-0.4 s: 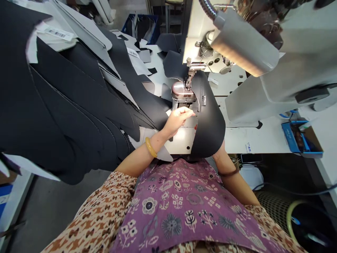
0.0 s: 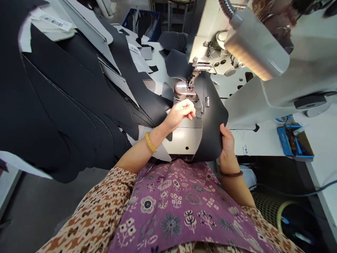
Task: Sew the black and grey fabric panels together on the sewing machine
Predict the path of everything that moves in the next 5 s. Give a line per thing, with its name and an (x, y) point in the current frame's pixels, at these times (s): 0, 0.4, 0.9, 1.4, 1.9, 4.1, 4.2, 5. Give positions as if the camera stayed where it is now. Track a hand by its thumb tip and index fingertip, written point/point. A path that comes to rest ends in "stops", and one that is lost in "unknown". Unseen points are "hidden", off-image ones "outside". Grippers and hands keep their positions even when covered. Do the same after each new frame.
curved black fabric panel with small logo tag: (213, 118) (214, 116) (210, 110) (209, 99) (206, 93) (213, 102) stops
left hand: (191, 105)/(190, 111) (187, 104)/(185, 112) (198, 118)/(203, 109) (196, 112)/(199, 110) (201, 111)/(197, 107) (202, 112)/(204, 105) stops
right hand: (220, 124)/(216, 121) (221, 121)/(217, 119) (214, 119)/(219, 116) (202, 112)/(202, 113) (202, 104)/(203, 107) unknown

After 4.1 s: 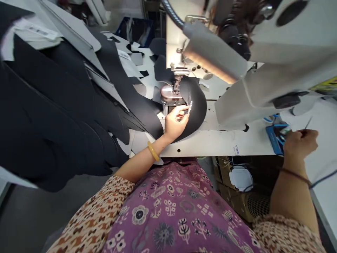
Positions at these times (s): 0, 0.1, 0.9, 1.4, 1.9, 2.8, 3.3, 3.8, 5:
curved black fabric panel with small logo tag: (197, 105) (197, 107) (197, 106) (196, 106) (196, 106) (193, 114) (193, 114) (190, 116) (184, 129)
awl with brown wooden handle: hidden hidden (195, 122) (195, 122) (194, 122) (195, 130) (196, 135) (256, 134) (254, 147)
left hand: (187, 115)/(189, 108) (187, 115)/(189, 108) (186, 115)/(188, 108) (186, 115)/(189, 109) (185, 115)/(189, 109) (187, 116)/(188, 108) (184, 113)/(183, 115) (172, 111)/(172, 115) (181, 120)/(185, 122)

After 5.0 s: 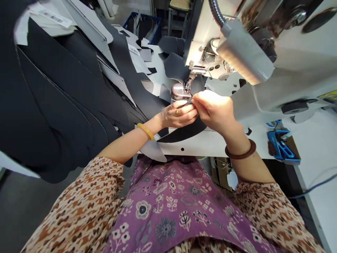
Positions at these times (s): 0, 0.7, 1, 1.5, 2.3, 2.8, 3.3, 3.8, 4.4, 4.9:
curved black fabric panel with small logo tag: (195, 126) (201, 101) (202, 97) (202, 94) (203, 104) (209, 103) (211, 101) (211, 102) (205, 104) (201, 107)
blue thread snips: (285, 150) (285, 150) (285, 150) (285, 150) (285, 150) (285, 150) (285, 150) (285, 150) (285, 150) (273, 142)
left hand: (192, 118)/(195, 121) (189, 109)/(188, 112) (190, 116)/(194, 114) (189, 107)/(190, 109) (192, 112)/(190, 110) (199, 113)/(193, 110) (199, 112)/(194, 109) (198, 113)/(194, 111) (203, 114)/(204, 119) (182, 113)/(186, 116)
right hand: (194, 99)/(193, 106) (194, 114)/(197, 122) (195, 112)/(195, 116) (191, 109)/(191, 113) (208, 115)/(211, 119) (219, 110)/(224, 115) (243, 105)/(235, 114) (242, 110)/(246, 112) (201, 154)/(202, 157) unknown

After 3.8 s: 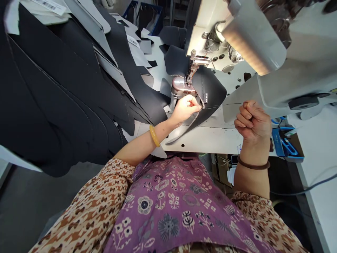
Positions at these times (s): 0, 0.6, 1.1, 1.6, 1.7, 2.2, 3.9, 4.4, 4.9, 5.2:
curved black fabric panel with small logo tag: (212, 97) (225, 99) (210, 101) (205, 101) (205, 101) (206, 99) (197, 102) stops
blue thread snips: (289, 147) (289, 147) (275, 139) (259, 130) (245, 128) (202, 118) hidden hidden (246, 137) (246, 137)
large black and grey fabric panel: (95, 27) (95, 27) (95, 27) (95, 27) (95, 27) (95, 27) (95, 27) (95, 36) (123, 58) (128, 123)
left hand: (199, 109)/(194, 106) (204, 109)/(205, 115) (181, 108)/(186, 111) (181, 110)/(183, 113) (181, 110)/(184, 113) (188, 118)/(189, 123) (177, 140)/(179, 142) (78, 3)/(71, 12) outside (85, 143)/(72, 149)
right hand: (245, 105)/(249, 108) (201, 150)/(202, 154) unknown

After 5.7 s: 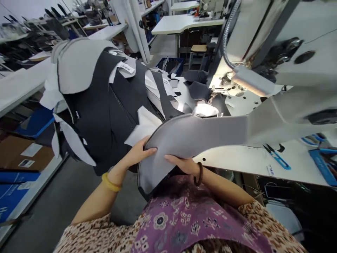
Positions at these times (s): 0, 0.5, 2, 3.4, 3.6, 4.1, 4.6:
large black and grey fabric panel: (171, 144) (185, 141) (211, 122) (196, 132) (196, 132) (199, 130) (200, 129)
left hand: (160, 149)/(157, 138) (193, 138)/(192, 121) unknown
right hand: (166, 157)/(165, 151) (179, 141)/(176, 138) (213, 111)/(210, 108) (218, 105)/(223, 108) (219, 104)/(224, 107) (220, 100)/(220, 102) (220, 100)/(219, 103)

